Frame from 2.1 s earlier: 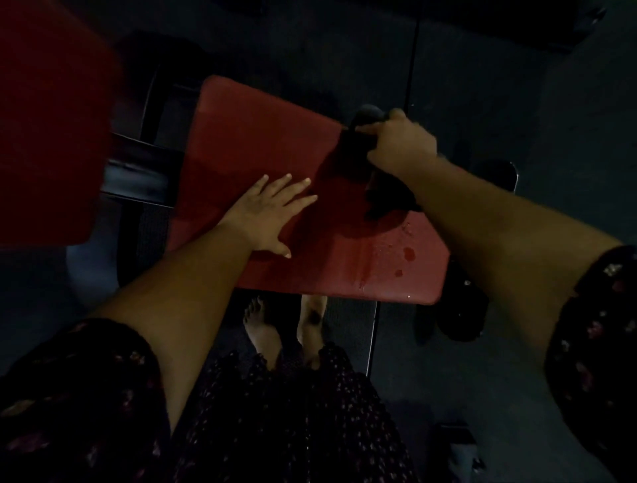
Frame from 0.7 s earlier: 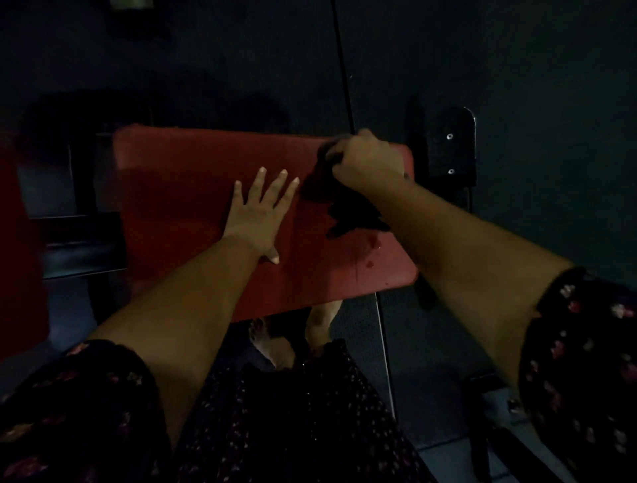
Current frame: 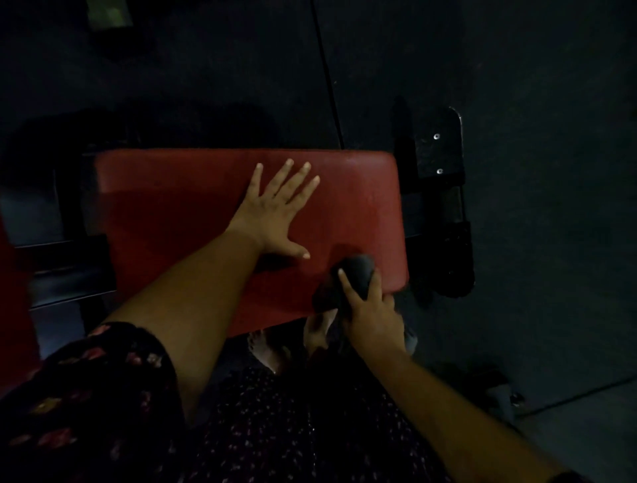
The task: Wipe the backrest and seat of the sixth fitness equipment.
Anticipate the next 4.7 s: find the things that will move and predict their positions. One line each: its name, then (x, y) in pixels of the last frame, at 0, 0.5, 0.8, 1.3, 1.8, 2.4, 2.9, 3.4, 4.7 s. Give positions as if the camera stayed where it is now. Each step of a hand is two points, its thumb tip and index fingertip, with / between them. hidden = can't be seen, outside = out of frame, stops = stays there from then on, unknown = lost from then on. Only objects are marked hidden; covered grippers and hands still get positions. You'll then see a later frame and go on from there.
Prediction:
dark gray cleaning cloth: (356, 284) (398, 332) (390, 224) (384, 207) (399, 350) (394, 191) (338, 156) (185, 139) (179, 271)
left hand: (312, 255)/(313, 171) (298, 270)/(313, 182) (301, 269)/(313, 181) (321, 210)/(321, 175) (351, 241)/(359, 202) (274, 215)/(268, 175) (209, 238)/(187, 204) (177, 273)/(156, 241) (120, 325)/(101, 299)
right hand: (346, 315)/(342, 273) (381, 296)/(385, 285) (377, 187)/(383, 179) (384, 218)/(377, 177) (395, 356)/(398, 320) (390, 165)/(395, 128) (306, 149)/(289, 124) (124, 154)/(99, 141) (166, 296)/(109, 279)

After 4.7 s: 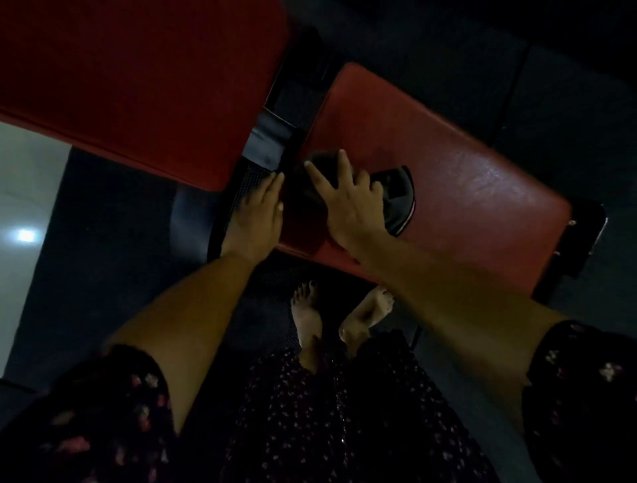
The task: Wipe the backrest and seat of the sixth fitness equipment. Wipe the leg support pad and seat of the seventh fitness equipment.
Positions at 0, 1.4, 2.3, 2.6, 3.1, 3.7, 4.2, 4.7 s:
dark gray cleaning cloth: (363, 189) (497, 309) (385, 329) (472, 345) outside outside hidden hidden
left hand: (282, 203)/(279, 174) (422, 264)/(450, 232) (471, 282)/(498, 264) (472, 273)/(496, 258) (593, 256)/(615, 225) unknown
right hand: (334, 203)/(309, 161) (464, 321)/(440, 296) (397, 316)/(401, 307) (496, 338)/(509, 323) outside outside unknown

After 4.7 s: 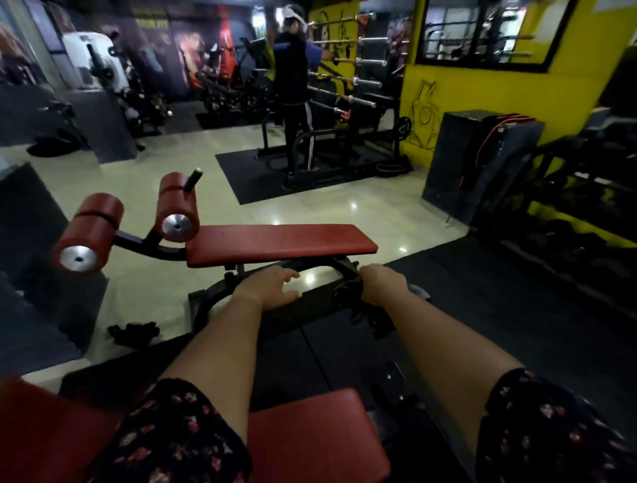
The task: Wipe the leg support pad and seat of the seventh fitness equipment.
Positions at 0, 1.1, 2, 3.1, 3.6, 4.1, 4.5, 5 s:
dark gray cleaning cloth: (363, 302) (578, 330) outside outside outside outside (586, 222) (505, 182)
left hand: (300, 293)/(301, 271) (511, 301)/(507, 280) outside outside outside (615, 242)/(609, 237) (553, 211)/(547, 208) (482, 187)/(473, 185)
right hand: (366, 287)/(365, 279) (592, 316)/(586, 313) outside outside outside outside (590, 215)/(584, 213) (504, 175)/(500, 174)

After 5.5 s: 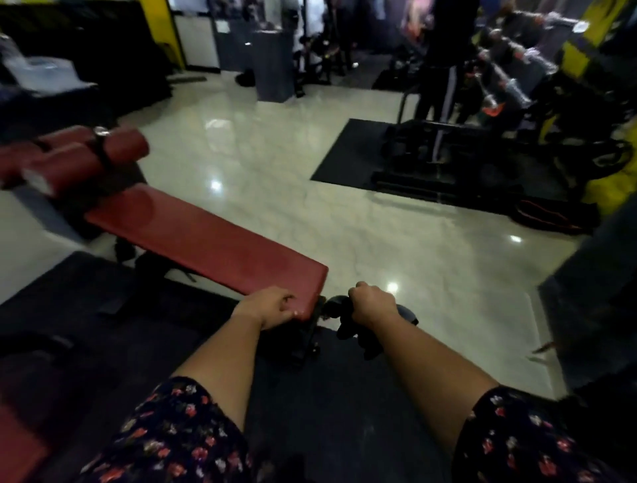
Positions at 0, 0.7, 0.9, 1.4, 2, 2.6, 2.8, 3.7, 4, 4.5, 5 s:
dark gray cleaning cloth: (354, 321) (237, 270) (211, 259) (140, 224) (95, 210) outside outside outside outside outside outside
left hand: (297, 313)/(296, 297) (184, 267)/(183, 256) (152, 264)/(150, 254) (87, 248)/(80, 242) (44, 232)/(37, 231) outside outside outside outside outside outside
right hand: (355, 307)/(356, 300) (235, 255)/(233, 250) (211, 245)/(208, 240) (138, 213)/(133, 213) (93, 200)/(88, 201) outside outside outside outside outside outside

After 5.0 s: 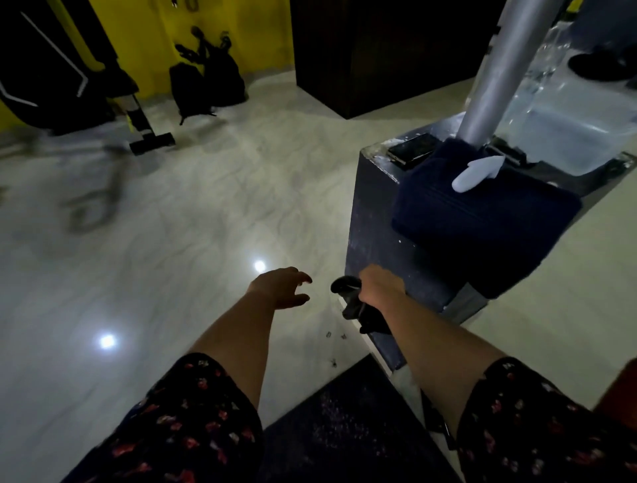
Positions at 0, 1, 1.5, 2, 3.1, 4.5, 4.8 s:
dark gray cleaning cloth: (360, 304) (420, 321) (486, 415) outside outside outside outside
left hand: (308, 296)/(311, 277) (381, 280)/(395, 274) (444, 361)/(468, 364) (601, 461)/outside (602, 430)/outside (600, 433)/outside (628, 451)/outside
right hand: (363, 286)/(366, 283) (432, 315)/(443, 314) (510, 421)/(524, 430) outside outside outside outside

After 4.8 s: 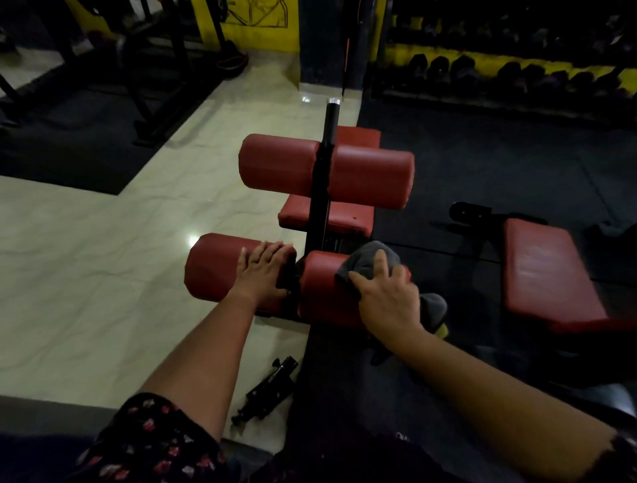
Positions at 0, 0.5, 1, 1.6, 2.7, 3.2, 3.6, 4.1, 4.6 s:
dark gray cleaning cloth: (383, 279) (352, 264) (352, 268) (408, 293) (345, 294) (435, 344) (437, 349) (439, 355) (415, 306)
left hand: (287, 290)/(288, 243) (286, 274)/(266, 243) (273, 260)/(266, 243) (282, 279)/(287, 251) (250, 289)/(269, 252) (277, 273)/(266, 255) (279, 264)/(269, 256) (334, 277)/(326, 255) (335, 275)/(324, 260)
right hand: (366, 292)/(354, 268) (298, 272)/(297, 244) (312, 279)/(298, 259) (385, 328)/(370, 295) (312, 318)/(304, 306) (405, 343)/(383, 323) unknown

